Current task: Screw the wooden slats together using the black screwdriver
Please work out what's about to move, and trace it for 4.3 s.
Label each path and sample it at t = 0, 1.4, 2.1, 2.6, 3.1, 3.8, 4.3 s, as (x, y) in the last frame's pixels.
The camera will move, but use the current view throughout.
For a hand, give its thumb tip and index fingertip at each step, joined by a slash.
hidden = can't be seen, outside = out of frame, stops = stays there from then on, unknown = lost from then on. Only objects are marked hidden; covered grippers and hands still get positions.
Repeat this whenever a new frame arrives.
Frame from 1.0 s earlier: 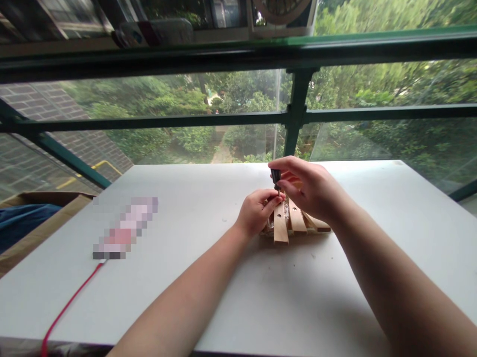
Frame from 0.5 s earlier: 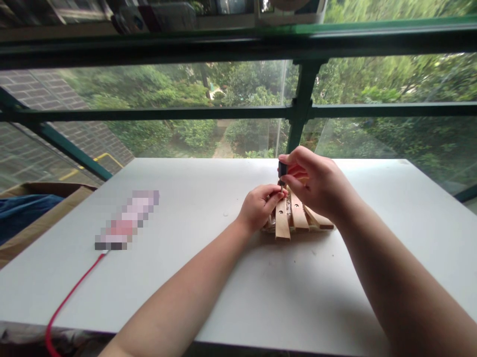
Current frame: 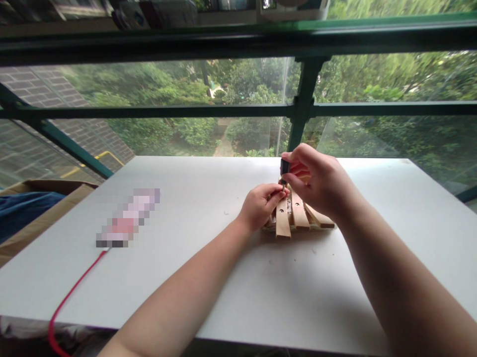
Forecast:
right hand: (290, 180)/(290, 170) (288, 180)/(289, 167) (292, 179)/(278, 161) stops

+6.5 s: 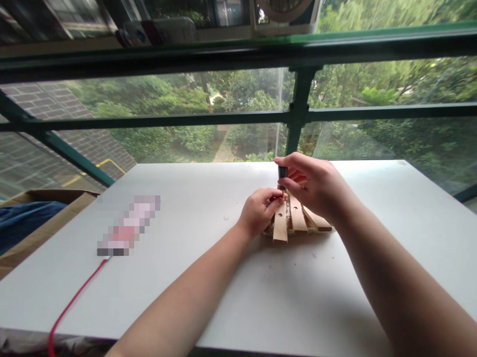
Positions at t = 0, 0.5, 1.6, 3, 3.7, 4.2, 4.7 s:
right hand: (285, 183)/(276, 167) (286, 183)/(279, 168) (288, 184)/(280, 165) (285, 179)/(292, 173) (286, 184)/(283, 169) (287, 184)/(277, 170) (283, 184)/(287, 173)

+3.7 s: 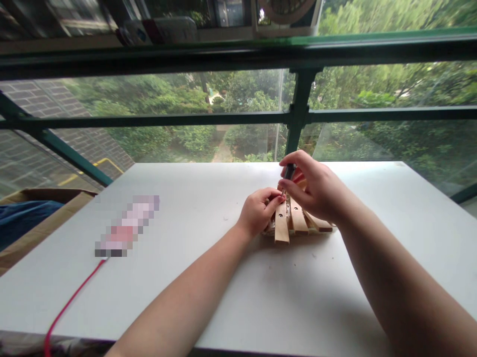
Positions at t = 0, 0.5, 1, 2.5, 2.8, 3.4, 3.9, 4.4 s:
right hand: (286, 185)/(283, 170) (287, 184)/(278, 170) (283, 185)/(287, 173) (287, 185)/(272, 171) (285, 185)/(273, 172) (283, 184)/(282, 174) (280, 185)/(284, 174) (290, 184)/(280, 168)

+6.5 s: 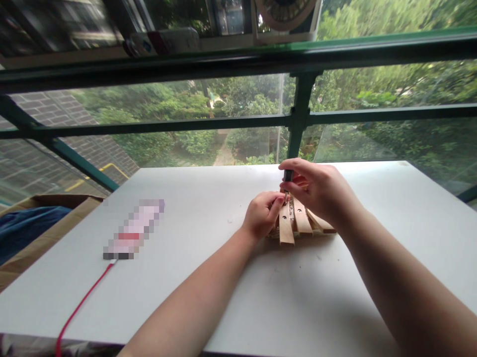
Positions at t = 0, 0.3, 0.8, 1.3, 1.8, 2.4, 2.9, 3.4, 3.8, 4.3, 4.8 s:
right hand: (287, 186)/(280, 172) (286, 186)/(278, 171) (294, 186)/(280, 172) (291, 184)/(285, 176) (290, 183)/(289, 175) (292, 186)/(288, 176) (290, 184)/(290, 176) (290, 183)/(297, 177) (291, 184)/(297, 174) (295, 187)/(281, 172) (291, 186)/(285, 174)

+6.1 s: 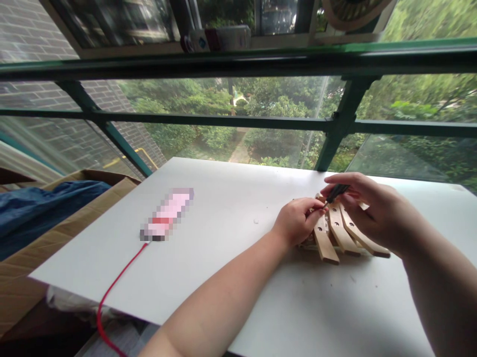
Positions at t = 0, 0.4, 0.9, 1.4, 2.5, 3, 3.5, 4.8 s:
right hand: (340, 203)/(327, 182) (334, 199)/(338, 188) (330, 199)/(338, 187) unknown

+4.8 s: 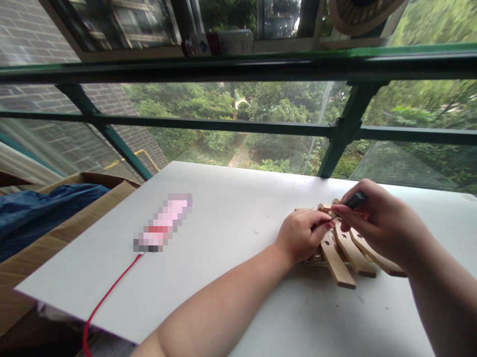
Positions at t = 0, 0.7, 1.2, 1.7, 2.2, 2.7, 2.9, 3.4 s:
black screwdriver: (352, 204) (349, 206) (350, 205) (347, 204) (347, 204) (349, 201) (349, 202) (343, 199)
right hand: (336, 211)/(347, 208) (349, 215)/(340, 204) (340, 214)/(343, 204) (341, 215)/(333, 192) (343, 211)/(338, 203) (338, 207)/(346, 203) (336, 208)/(344, 203) (342, 209)/(339, 198)

